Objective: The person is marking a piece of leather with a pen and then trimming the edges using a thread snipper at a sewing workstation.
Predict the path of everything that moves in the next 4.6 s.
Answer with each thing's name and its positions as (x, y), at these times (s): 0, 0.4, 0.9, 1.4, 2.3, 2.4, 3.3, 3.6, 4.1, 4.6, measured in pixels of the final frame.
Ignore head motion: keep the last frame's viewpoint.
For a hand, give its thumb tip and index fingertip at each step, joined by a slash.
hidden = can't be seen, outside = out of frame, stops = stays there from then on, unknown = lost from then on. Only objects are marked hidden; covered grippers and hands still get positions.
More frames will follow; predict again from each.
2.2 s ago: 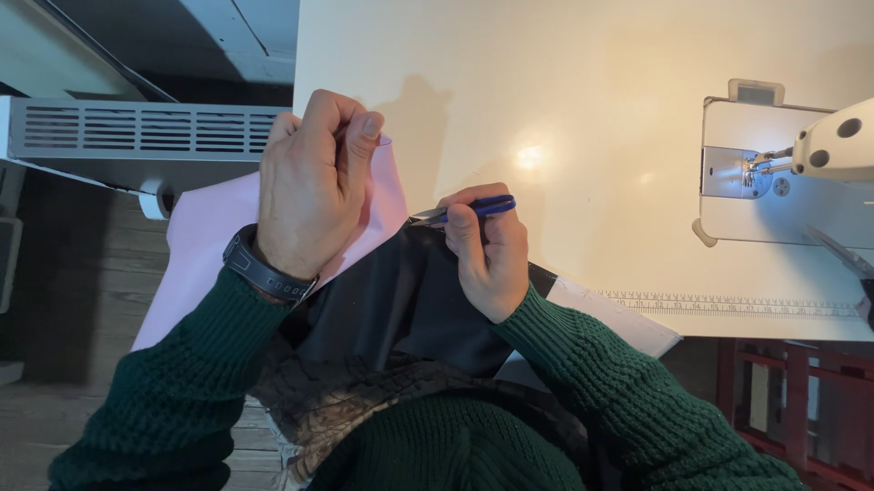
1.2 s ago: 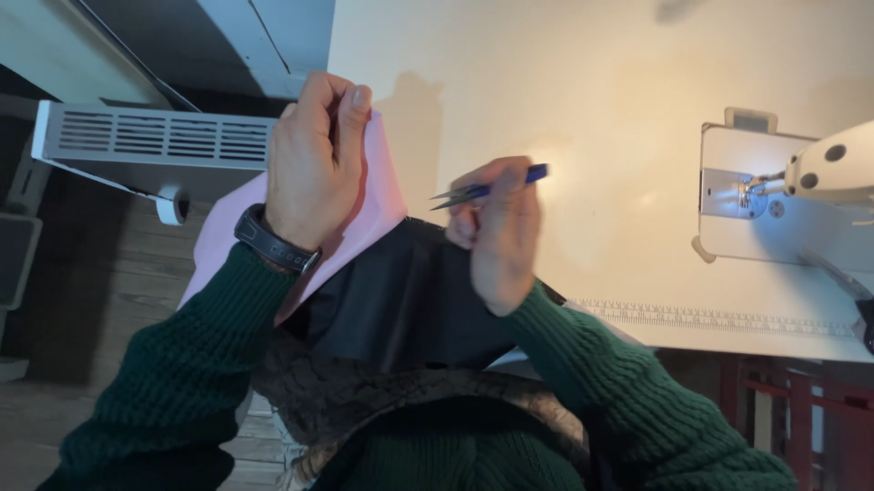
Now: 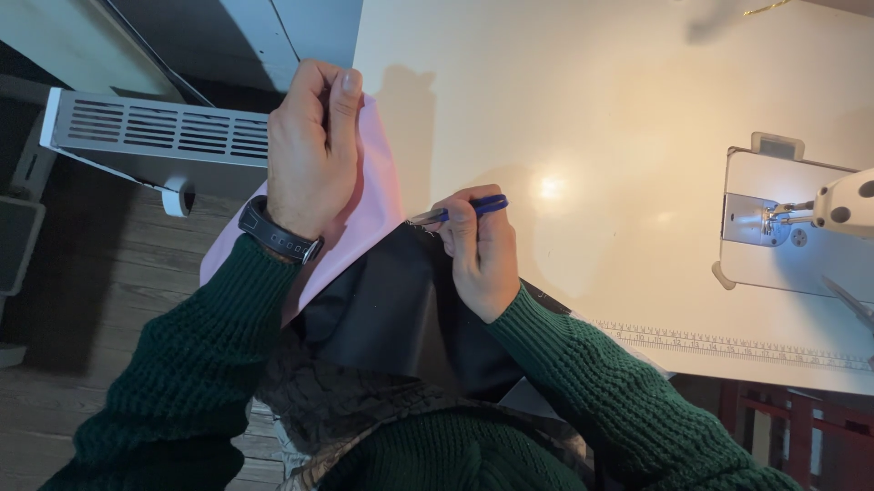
blue thread snipper: (460, 210) (464, 205) (476, 199) (489, 182) (435, 218) (436, 218) (441, 209) (433, 213) (427, 216) (419, 217)
pink, black and white stitched leather piece: (389, 243) (390, 239) (398, 230) (384, 231) (363, 259) (363, 258) (370, 261) (369, 257) (365, 257) (346, 254)
left hand: (353, 80)/(352, 99) (351, 82)/(351, 97) (438, 256)/(369, 141) (391, 190)/(361, 165) (348, 205)/(327, 235) (348, 206)/(327, 237) (353, 212)/(323, 235) (355, 213)/(321, 237) (351, 213)/(315, 241) (324, 196)/(294, 232)
right hand: (458, 204)/(452, 205) (460, 198)/(457, 205) (492, 183)/(474, 191) (521, 167)/(487, 166) (438, 209)/(424, 216) (436, 213)/(425, 218) (452, 199)/(430, 208) (435, 201)/(420, 212) (427, 208)/(415, 215) (423, 211)/(408, 211)

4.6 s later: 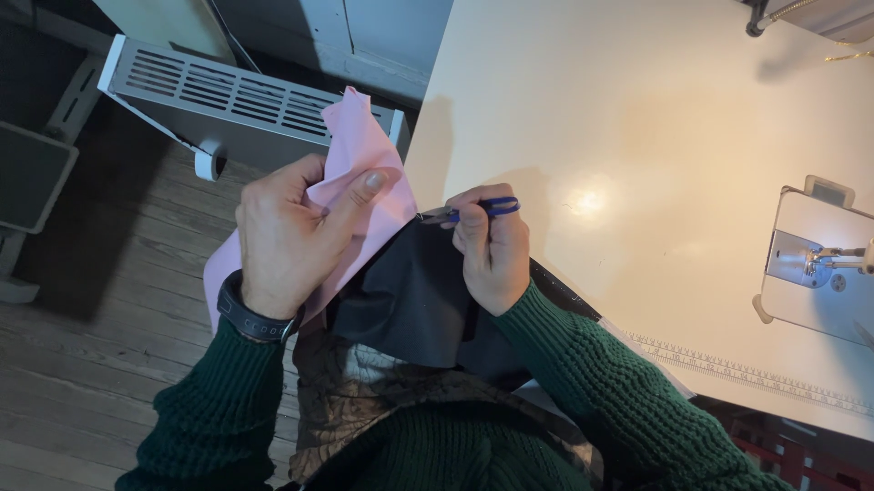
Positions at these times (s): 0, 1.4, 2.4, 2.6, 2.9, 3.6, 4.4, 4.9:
blue thread snipper: (468, 211) (457, 206) (447, 214) (460, 202) (460, 176) (430, 216) (441, 171) (428, 213)
pink, black and white stitched leather piece: (393, 239) (382, 248) (373, 241) (362, 233) (367, 232) (361, 243) (353, 234) (357, 250)
left hand: (383, 177)/(345, 210) (352, 171)/(321, 210) (330, 160)/(297, 185) (276, 150)/(259, 156) (300, 160)/(274, 171) (280, 169)/(243, 167) (244, 157)/(226, 178) (243, 165)/(214, 170)
right hand: (475, 205)/(456, 204) (464, 192)/(443, 203) (437, 212)/(437, 206) (460, 193)/(452, 199) (470, 164)/(453, 172) (423, 212)/(421, 208) (453, 159)/(432, 162) (438, 207)/(423, 202)

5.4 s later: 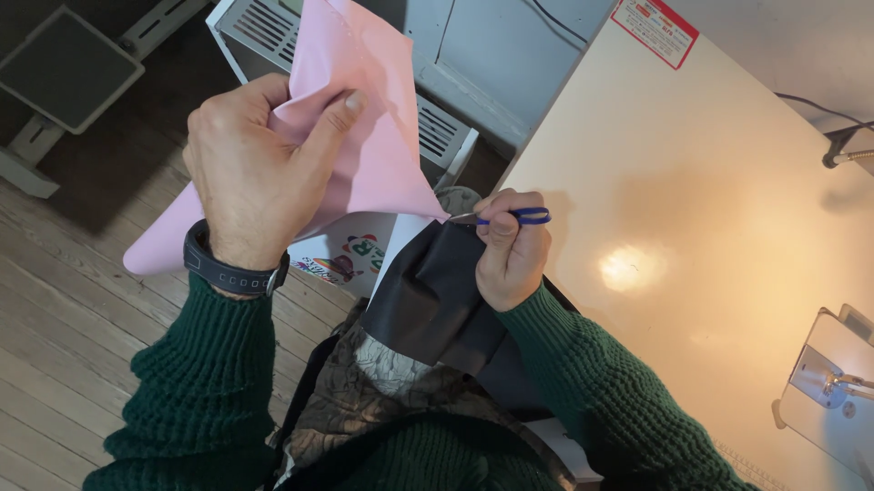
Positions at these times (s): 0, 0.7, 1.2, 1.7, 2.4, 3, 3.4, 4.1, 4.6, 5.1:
blue thread snipper: (500, 217) (498, 220) (495, 228) (600, 245) (714, 314) (734, 319) (665, 312) (671, 324) (663, 311) (658, 307)
pink, black and white stitched leather piece: (423, 225) (423, 221) (424, 224) (503, 251) (628, 284) (603, 275) (596, 282) (592, 285) stops
left hand: (345, 103)/(309, 95) (311, 86)/(278, 83) (311, 86)/(277, 80) (450, 102)/(388, 112) (631, 337)/(604, 326) (593, 308)/(635, 260) (580, 330)/(647, 245) (577, 336)/(637, 243) (573, 334)/(633, 244) (567, 336)/(632, 232)
right hand: (500, 215)/(490, 211) (494, 220)/(490, 211) (483, 228)/(481, 220) (615, 243)/(587, 231) (733, 330)/(692, 299) (765, 315)/(722, 307) (684, 313)/(658, 300) (667, 311)/(655, 317) (674, 302)/(645, 312) (678, 297)/(644, 298)

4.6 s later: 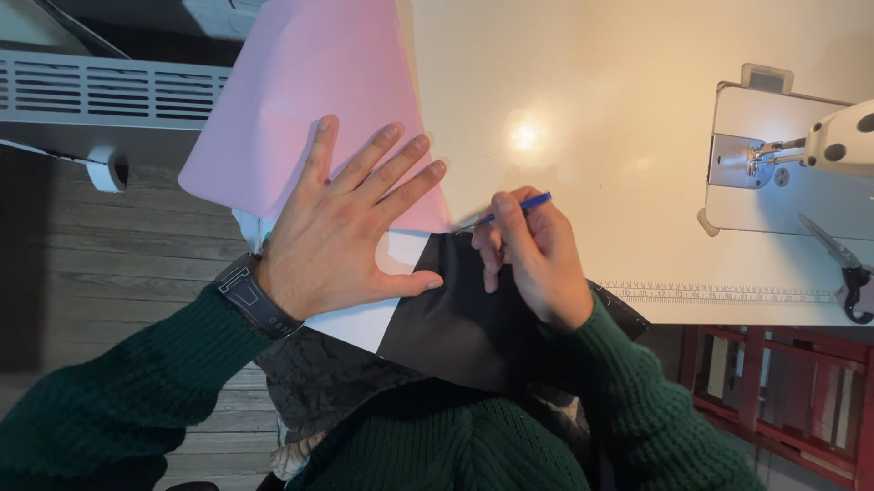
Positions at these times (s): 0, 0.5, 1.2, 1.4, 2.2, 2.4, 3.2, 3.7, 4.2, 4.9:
blue thread snipper: (505, 211) (502, 208) (498, 202) (493, 198) (518, 214) (521, 201) (493, 229) (468, 271) (441, 269) (441, 259)
pink, black and white stitched leather piece: (422, 226) (423, 226) (422, 225) (419, 222) (417, 217) (415, 217) (415, 228) (393, 214) (389, 204) (400, 193)
left hand: (436, 279)/(441, 163) (434, 282)/(433, 152) (436, 281)/(434, 147) (436, 279)/(433, 146) (450, 246)/(422, 171) (452, 258)/(423, 161) (419, 218)/(438, 199) (402, 211)/(393, 216) (406, 205)/(404, 204) (422, 201)/(419, 201)
right hand: (506, 199)/(494, 219) (510, 191)/(491, 205) (507, 180)/(487, 217) (501, 177)/(480, 213) (514, 227)/(519, 216) (538, 216)/(523, 191) (500, 231)/(486, 212) (473, 234)/(420, 246) (444, 228)/(417, 252) (449, 224)/(426, 242)

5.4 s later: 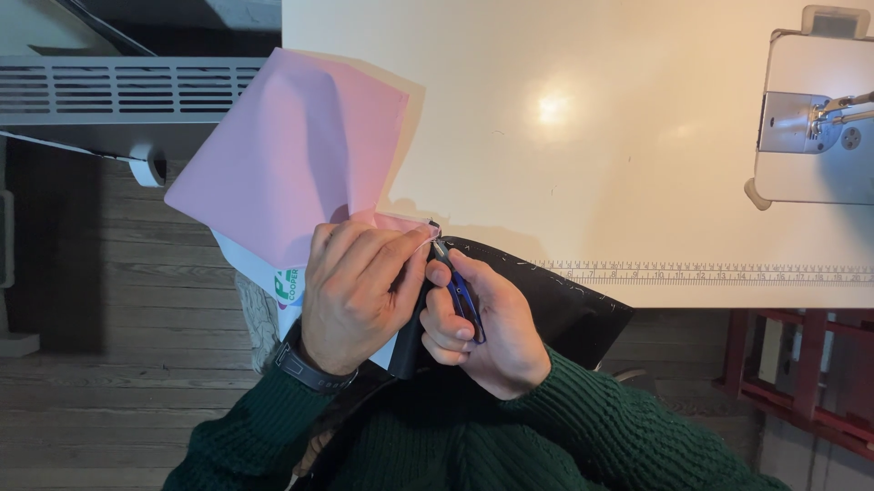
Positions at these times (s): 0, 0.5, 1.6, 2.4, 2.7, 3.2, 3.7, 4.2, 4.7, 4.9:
blue thread snipper: (459, 286) (459, 288) (519, 263) (465, 313) (462, 298) stops
right hand: (465, 248)/(442, 272) (463, 249)/(446, 276) (531, 254)/(491, 265) (469, 272)/(439, 304) (460, 256)/(435, 280) (467, 252)/(445, 277) stops

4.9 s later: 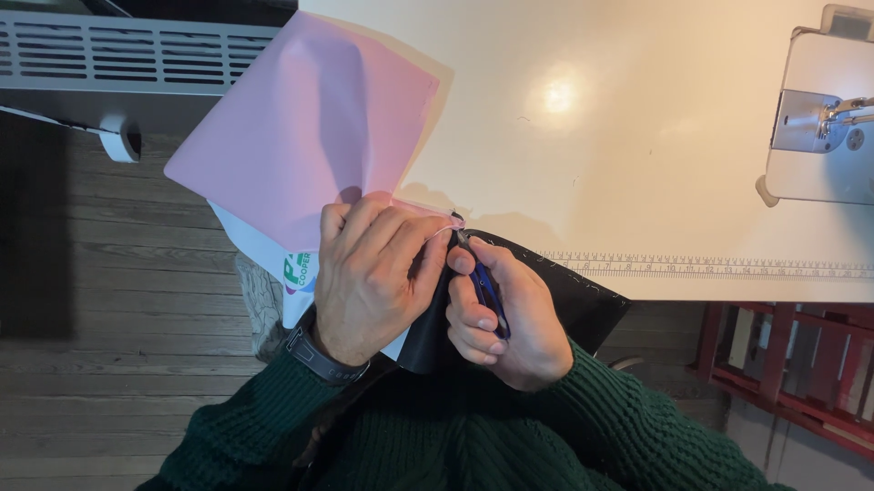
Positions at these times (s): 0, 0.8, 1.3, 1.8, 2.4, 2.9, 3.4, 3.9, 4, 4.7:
right hand: (487, 236)/(467, 262) (489, 239)/(474, 265) (485, 231)/(469, 257) (484, 230)/(474, 259) (482, 229)/(469, 257) (489, 220)/(474, 255) (483, 222)/(475, 259) stops

